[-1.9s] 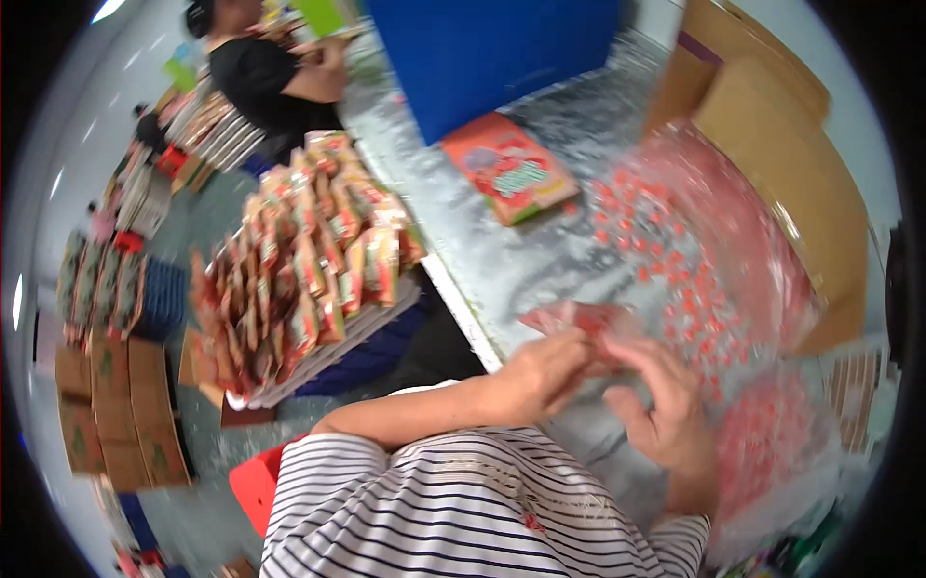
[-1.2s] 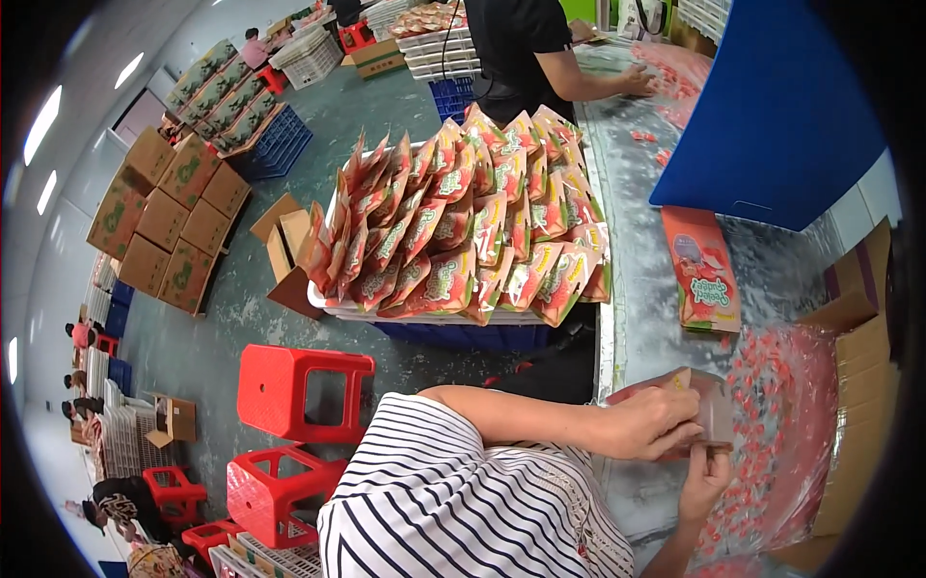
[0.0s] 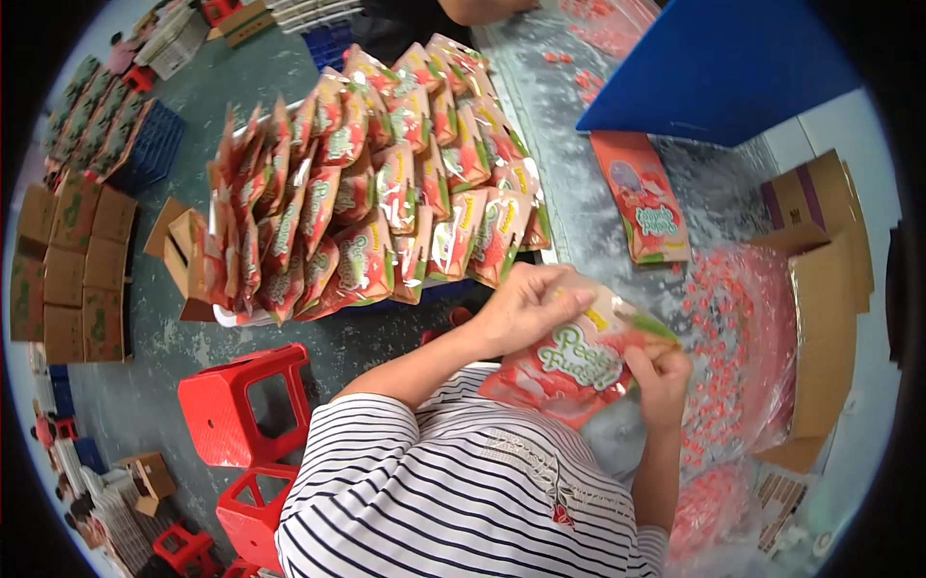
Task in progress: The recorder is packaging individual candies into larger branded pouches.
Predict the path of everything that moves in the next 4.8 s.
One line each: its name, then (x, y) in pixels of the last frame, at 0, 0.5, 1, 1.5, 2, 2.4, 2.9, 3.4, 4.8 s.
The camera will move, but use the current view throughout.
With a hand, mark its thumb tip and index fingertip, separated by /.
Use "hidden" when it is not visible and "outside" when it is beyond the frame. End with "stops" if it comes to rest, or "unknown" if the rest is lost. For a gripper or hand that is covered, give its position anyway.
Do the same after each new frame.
red Peeled Fudge candy pouch: (576, 357) (551, 329) (559, 342) (558, 337) (559, 295) (523, 216) (469, 148) (421, 178) hidden
left hand: (584, 299)/(583, 306) (558, 297)/(553, 302) (567, 315)/(570, 318) (548, 299)/(551, 282) (408, 163)/(391, 147) (417, 158)/(409, 153) (368, 145)/(369, 147) (396, 144)/(386, 138) (395, 176)/(395, 155)
right hand: (632, 347)/(634, 369) (599, 329)/(599, 317) (601, 342)/(605, 334) (580, 325)/(594, 323) (596, 286)/(604, 283) (572, 198)/(566, 192) (505, 130)/(501, 128) (422, 164)/(430, 168) (619, 252)/(596, 271)

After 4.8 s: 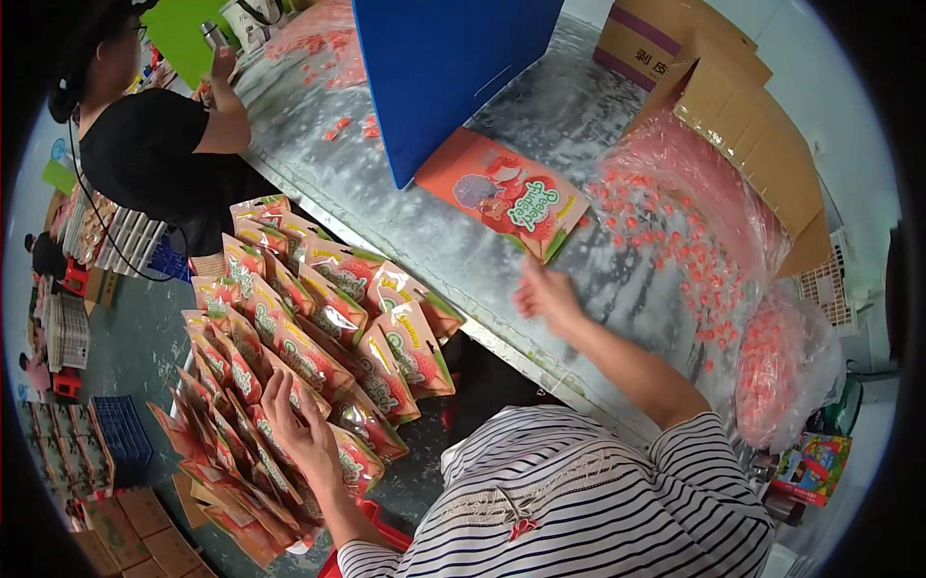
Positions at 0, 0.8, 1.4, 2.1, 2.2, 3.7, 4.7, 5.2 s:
red Peeled Fudge candy pouch: (503, 192) (574, 266) (644, 342) (643, 380) (641, 381) (653, 401) (673, 376) (684, 374)
handful of wrapped red candies: hidden hidden (715, 342) (715, 342) (715, 342) (694, 367) (695, 366) (679, 355)
left hand: (302, 390)/(286, 372) (490, 372)/(489, 352) (608, 397)/(643, 377) (623, 421)/(638, 405) (624, 420)/(638, 404) (625, 405)/(630, 401) (641, 386)/(650, 374) (649, 396)/(658, 385)
right hand: (524, 256)/(519, 286) (608, 295)/(595, 308) (611, 407)/(615, 410) (623, 404)/(612, 399) (621, 406)/(610, 401) (676, 362)/(692, 344) (699, 331)/(690, 330) (673, 348)/(663, 340)

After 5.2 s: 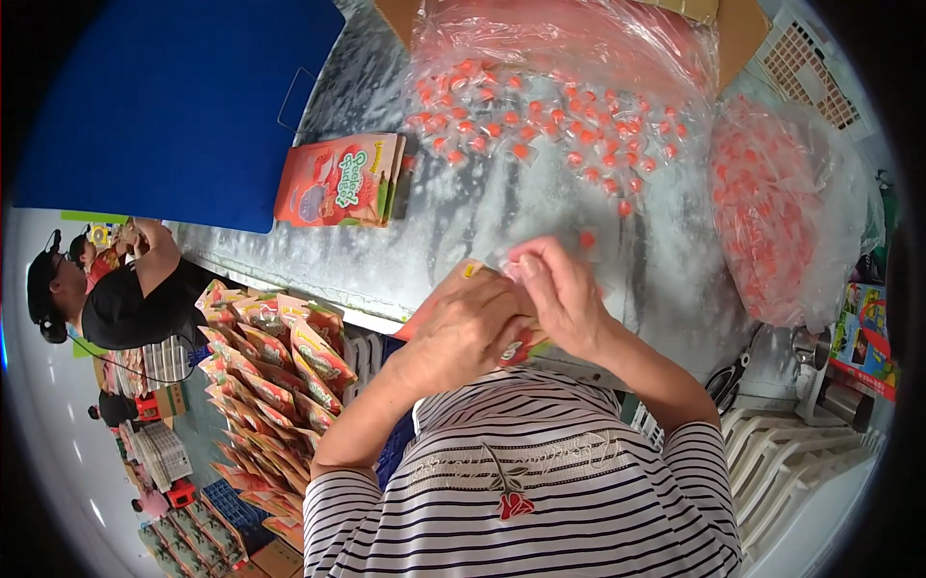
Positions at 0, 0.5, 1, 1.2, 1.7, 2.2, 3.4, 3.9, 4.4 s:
red Peeled Fudge candy pouch: (472, 314) (468, 309) (466, 315) (461, 313) (460, 313) (457, 312) (458, 312) (453, 331) (452, 301)
handful of wrapped red candies: (524, 270) (527, 278) (538, 289) (539, 296) (538, 285) hidden hidden hidden hidden
left hand: (519, 329)/(524, 314) (509, 327)/(518, 310) (512, 331)/(517, 316) (508, 330)/(511, 311) (509, 328)/(514, 308) (503, 325)/(505, 305) (488, 323)/(479, 310) (494, 331)/(492, 318) (495, 319)/(483, 305)
right hand: (526, 259)/(518, 252) (522, 283)/(523, 275) (516, 291)/(519, 276) (516, 295)/(516, 288) (524, 289)/(514, 264) (518, 268)/(503, 244) (541, 252)/(538, 244) (485, 276)/(493, 265) (518, 300)/(493, 271)

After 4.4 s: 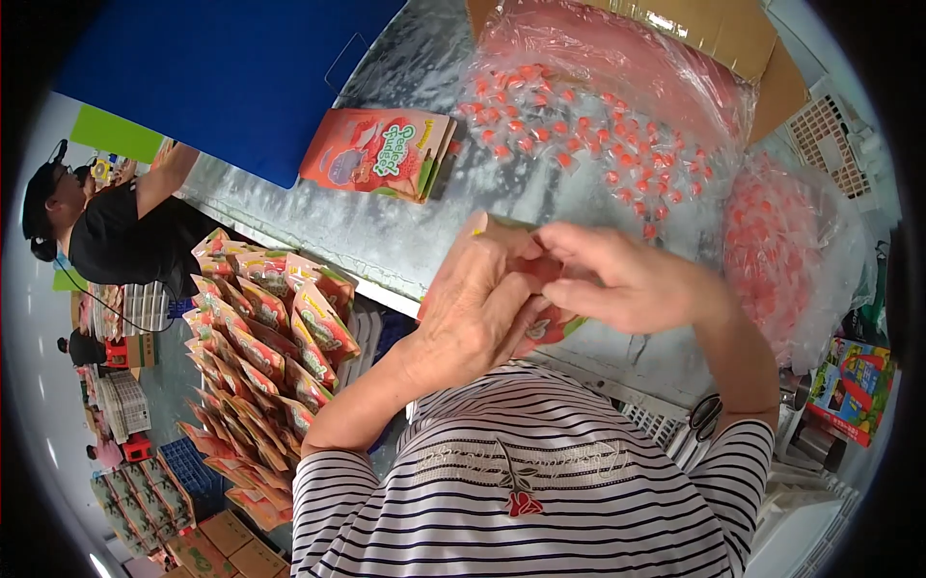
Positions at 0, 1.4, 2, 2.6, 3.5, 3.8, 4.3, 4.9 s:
red Peeled Fudge candy pouch: (502, 282) (498, 260) (471, 262) (491, 272) (555, 286) (558, 284) (553, 283) (395, 269)
handful of wrapped red candies: (642, 199) (641, 201) (604, 261) (584, 274) (563, 206) (547, 214) hidden hidden
left hand: (539, 307)/(535, 289) (446, 238)/(456, 224) (418, 241)/(422, 229) (467, 272)/(470, 261) (552, 292)/(555, 278) (561, 292)/(569, 275) (550, 289)/(547, 276) (367, 280)/(357, 278)
right hand: (564, 292)/(543, 261) (620, 205)/(637, 187) (672, 250)/(681, 227) (564, 278)/(569, 259) (533, 203)/(556, 203) (542, 173)/(560, 200) (567, 192)/(532, 210) (493, 232)/(490, 209)

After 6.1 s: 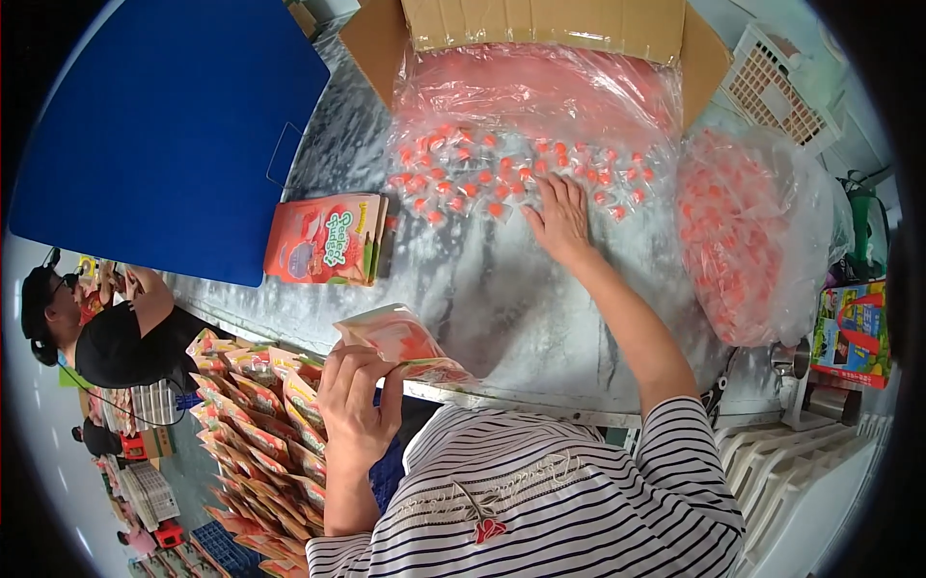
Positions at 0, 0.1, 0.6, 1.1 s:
handful of wrapped red candies: (557, 195) (557, 219) (537, 277) (538, 270)
right hand: (525, 211)/(541, 177) (526, 227)/(541, 194) (513, 205)/(519, 193) (547, 276)/(559, 236)

